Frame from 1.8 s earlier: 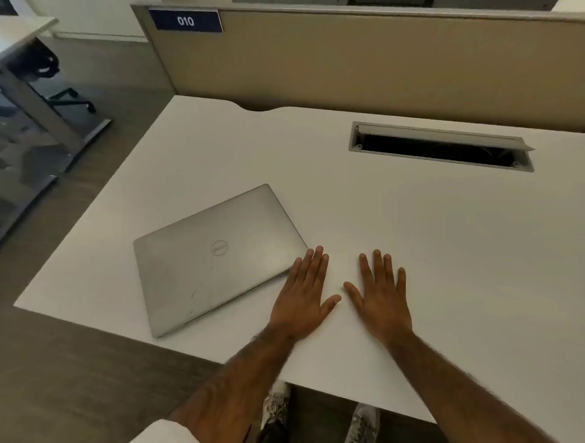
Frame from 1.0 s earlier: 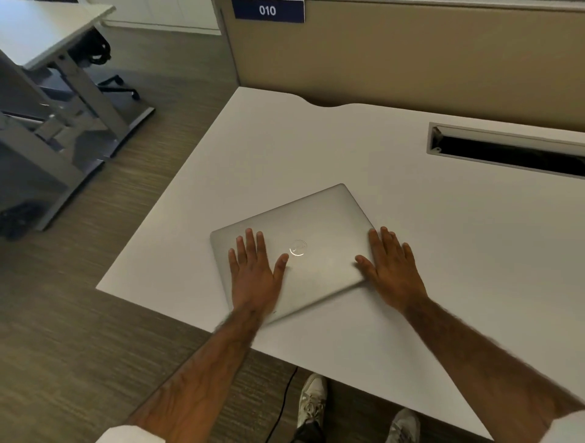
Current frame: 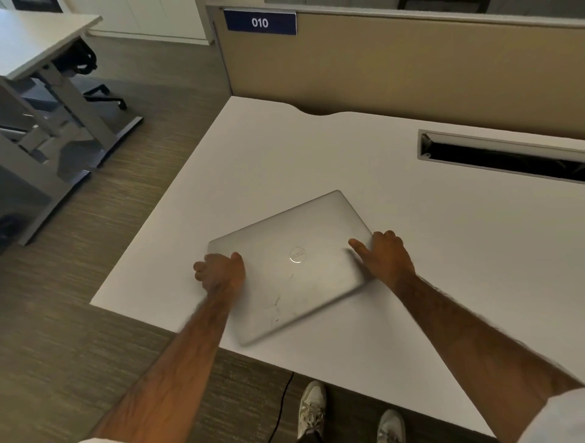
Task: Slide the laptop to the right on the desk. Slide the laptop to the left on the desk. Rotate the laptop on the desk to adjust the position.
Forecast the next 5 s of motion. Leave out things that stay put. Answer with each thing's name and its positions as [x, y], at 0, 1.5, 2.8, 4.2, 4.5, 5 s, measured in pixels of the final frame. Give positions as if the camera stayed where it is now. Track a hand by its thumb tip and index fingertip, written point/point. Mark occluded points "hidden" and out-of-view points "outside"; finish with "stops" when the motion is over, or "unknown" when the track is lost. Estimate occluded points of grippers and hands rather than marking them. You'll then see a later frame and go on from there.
silver Dell laptop: [296, 258] [386, 252] [454, 250] [449, 250] [451, 253] [456, 256]
left hand: [233, 256]/[210, 264] [322, 234]/[304, 235] [390, 233]/[376, 228] [400, 224]/[386, 210] [399, 241]/[379, 230] [415, 275]/[389, 265]
right hand: [352, 241]/[374, 248] [452, 253]/[482, 261] [530, 260]/[560, 274] [514, 273]/[539, 283] [517, 253]/[545, 262] [502, 227]/[524, 230]

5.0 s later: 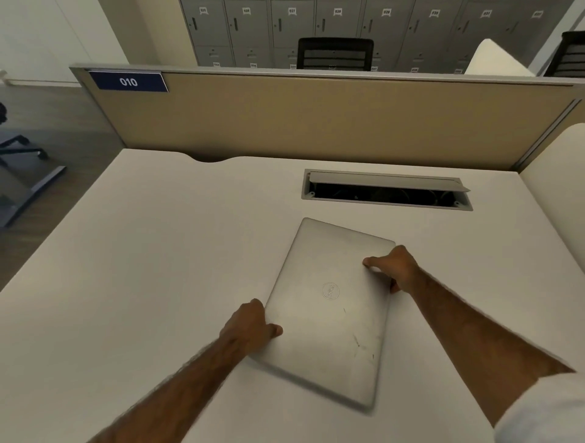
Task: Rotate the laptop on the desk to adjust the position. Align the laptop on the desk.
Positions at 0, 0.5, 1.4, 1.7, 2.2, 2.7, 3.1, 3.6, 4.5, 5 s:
silver Dell laptop: [330, 297] [329, 298] [330, 297] [326, 295] [340, 281] [336, 280] [335, 279] [335, 278] [347, 273] [360, 277]
left hand: [279, 328]/[258, 319] [280, 276]/[265, 272] [304, 238]/[305, 221] [292, 235]/[295, 222] [268, 240]/[273, 233] [250, 261]/[255, 259] [242, 282]/[249, 280] [253, 271]/[257, 270] [278, 268]/[273, 257] [291, 273]/[287, 262]
right hand: [362, 264]/[387, 262] [383, 280]/[393, 283] [368, 393]/[363, 403] [373, 380]/[374, 385] [419, 320]/[429, 321] [414, 283]/[423, 286] [406, 261]/[410, 262] [401, 275]/[411, 279] [410, 282]/[419, 279] [427, 285]/[436, 279]

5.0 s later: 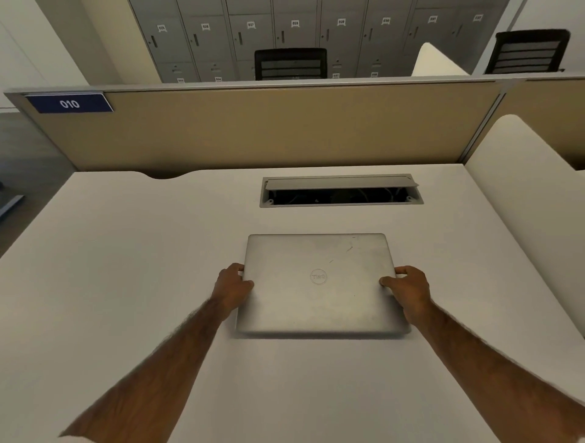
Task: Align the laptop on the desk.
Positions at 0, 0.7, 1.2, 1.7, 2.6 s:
left hand: [250, 283]/[246, 271] [251, 286]/[245, 274] [251, 287]/[245, 274] [251, 288]/[244, 275] [296, 300]/[280, 269]
right hand: [382, 280]/[391, 273] [381, 283]/[392, 276] [381, 286]/[391, 276] [381, 287]/[392, 278] [329, 305]/[342, 271]

